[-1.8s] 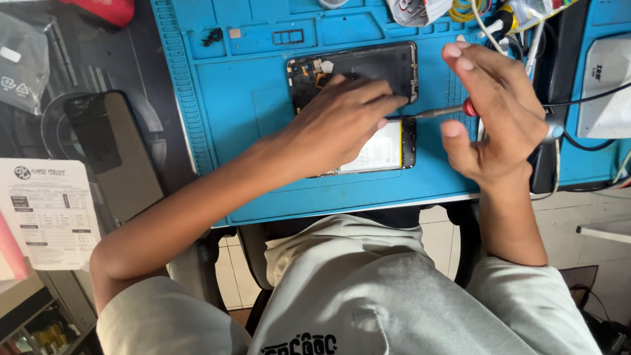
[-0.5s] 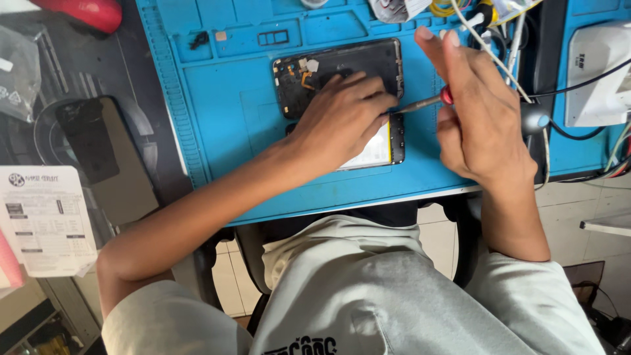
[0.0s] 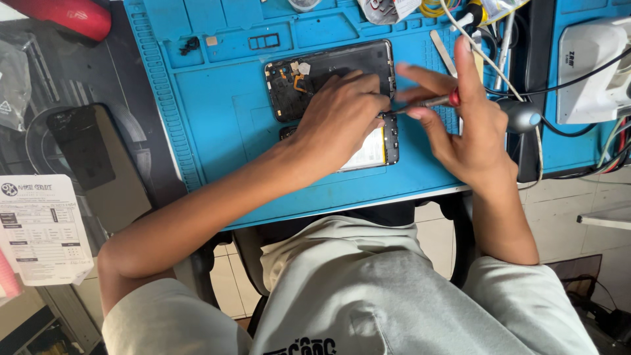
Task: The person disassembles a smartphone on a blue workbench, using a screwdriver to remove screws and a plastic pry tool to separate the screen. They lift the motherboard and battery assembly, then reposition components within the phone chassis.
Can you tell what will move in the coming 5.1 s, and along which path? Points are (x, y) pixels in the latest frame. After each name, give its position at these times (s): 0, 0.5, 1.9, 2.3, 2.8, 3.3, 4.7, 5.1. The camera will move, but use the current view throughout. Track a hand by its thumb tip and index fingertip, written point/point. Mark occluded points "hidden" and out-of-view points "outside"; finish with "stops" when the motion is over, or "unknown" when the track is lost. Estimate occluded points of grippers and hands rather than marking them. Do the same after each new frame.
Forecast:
precision screwdriver with red cap: (426, 103) (446, 102) (419, 111) (416, 112) (411, 112) (416, 109) (436, 102) (434, 107)
left hand: (378, 125)/(383, 113) (382, 123)/(383, 112) (381, 123)/(384, 117) (381, 123)/(386, 117) (379, 124)/(385, 114) (381, 124)/(383, 114) (362, 89)/(358, 90) (339, 81)/(337, 85)
right hand: (407, 102)/(460, 31) (430, 103)/(476, 77) (404, 109)/(428, 88) (400, 110)/(425, 89) (417, 106)/(424, 94) (405, 106)/(428, 77) (419, 103)/(460, 63) (411, 111)/(450, 74)

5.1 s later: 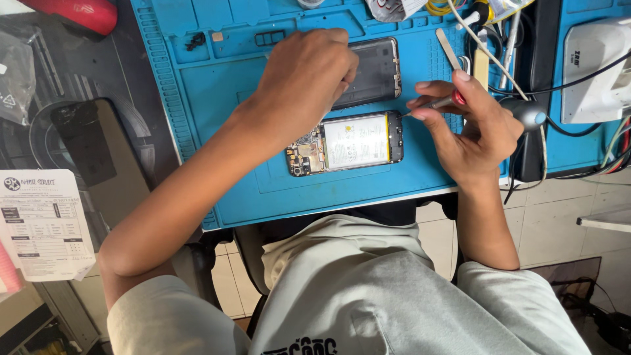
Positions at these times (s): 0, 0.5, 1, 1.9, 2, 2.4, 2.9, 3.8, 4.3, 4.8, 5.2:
precision screwdriver with red cap: (438, 104) (423, 117) (421, 111) (426, 112) (425, 112) (428, 111) (424, 112) (414, 133) (431, 121) (461, 127) (470, 120)
left hand: (341, 78)/(339, 82) (345, 78)/(345, 76) (373, 100)/(382, 79) (384, 127)/(388, 114) (385, 126)/(390, 115) (388, 125)/(390, 113) (385, 129)/(391, 117) (378, 147)/(380, 135) (388, 135)/(390, 122) (404, 127)/(411, 112) (406, 121)/(407, 108)
right hand: (414, 108)/(455, 70) (425, 102)/(431, 94) (423, 96)/(430, 82) (433, 93)/(443, 75) (449, 100)/(442, 82) (423, 107)/(444, 85) (446, 101)/(441, 86) (418, 121)/(426, 101) (429, 110)/(448, 90) (468, 116)/(489, 98) (451, 118)/(499, 94)

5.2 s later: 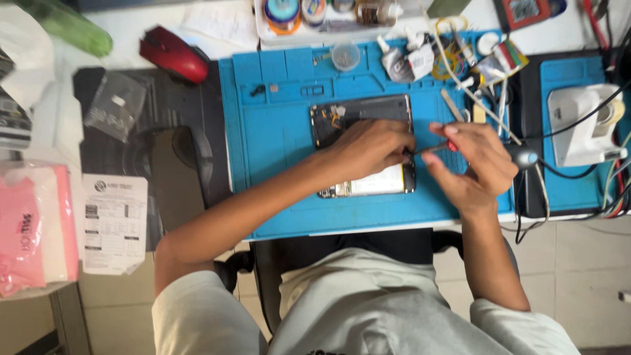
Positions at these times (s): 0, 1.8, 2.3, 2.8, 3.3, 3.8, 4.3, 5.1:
precision screwdriver with red cap: (435, 148) (424, 154) (424, 154) (425, 154) (441, 156) (437, 159) (422, 166) (423, 159)
right hand: (425, 149)/(447, 129) (424, 140)/(435, 127) (436, 148)/(431, 133) (433, 146)/(434, 131) (436, 155)/(459, 131) (429, 159)/(449, 134) (424, 161)/(425, 151) (426, 156)/(431, 137)

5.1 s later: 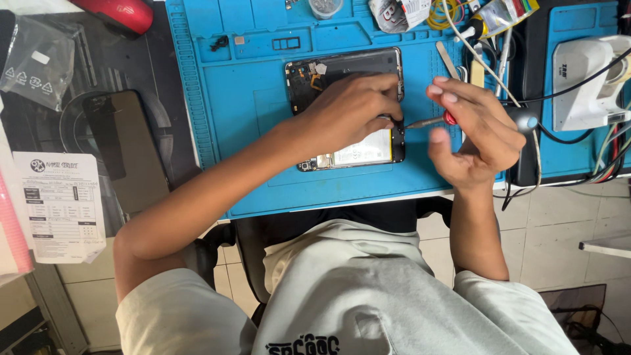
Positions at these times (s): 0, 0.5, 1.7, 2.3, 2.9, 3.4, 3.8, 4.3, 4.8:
precision screwdriver with red cap: (430, 121) (432, 115) (434, 117) (445, 115) (458, 119) (450, 119) (449, 121) (434, 126) (436, 124)
left hand: (392, 130)/(398, 120) (393, 140)/(401, 125) (392, 139)/(402, 124) (394, 140)/(402, 125) (395, 138)/(399, 131) (350, 98)/(347, 92) (342, 92)/(339, 90) (347, 88)/(343, 89) (388, 135)/(395, 116)
right hand: (434, 117)/(444, 92) (447, 103)/(454, 78) (451, 102)/(456, 77) (432, 115)/(472, 81) (450, 119)/(501, 89) (435, 115)/(474, 88) (434, 118)/(474, 90) (429, 120)/(447, 103) (429, 115)/(448, 100)

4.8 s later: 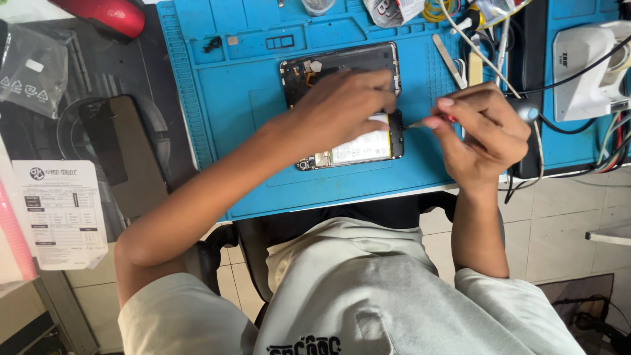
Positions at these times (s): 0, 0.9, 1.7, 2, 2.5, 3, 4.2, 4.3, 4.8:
precision screwdriver with red cap: (430, 121) (428, 121) (432, 119) (434, 120) (447, 116) (441, 117) (412, 131) (414, 135) (418, 130)
left hand: (383, 133)/(390, 113) (384, 144)/(392, 122) (384, 145)/(392, 122) (385, 145)/(393, 122) (390, 144)/(393, 126) (367, 99)/(364, 99) (365, 74)/(358, 71) (371, 85)/(366, 80) (382, 135)/(387, 122)
right hand: (423, 111)/(441, 96) (443, 112)/(446, 90) (443, 105)/(461, 80) (442, 105)/(465, 81) (436, 116)/(476, 84) (428, 117)/(466, 84) (423, 127)/(416, 117) (406, 140)/(418, 117) (426, 126)/(432, 105)

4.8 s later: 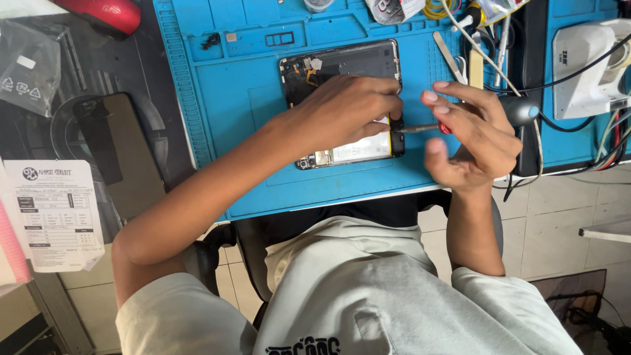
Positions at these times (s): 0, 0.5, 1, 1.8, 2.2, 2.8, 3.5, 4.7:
precision screwdriver with red cap: (422, 128) (425, 128) (426, 127) (431, 124) (458, 120) (444, 126) (430, 138) (434, 129)
left hand: (384, 132)/(389, 120) (384, 145)/(394, 128) (384, 146)/(394, 132) (386, 145)/(395, 132) (383, 130)/(378, 127) (369, 89)/(360, 82) (359, 68)/(353, 68) (384, 102)/(378, 99)
right hand: (430, 124)/(437, 103) (441, 116)/(442, 99) (420, 134)/(443, 107) (423, 116)/(451, 94) (459, 118)/(504, 88) (433, 120)/(466, 94) (432, 128)/(443, 117) (430, 137)/(452, 107)

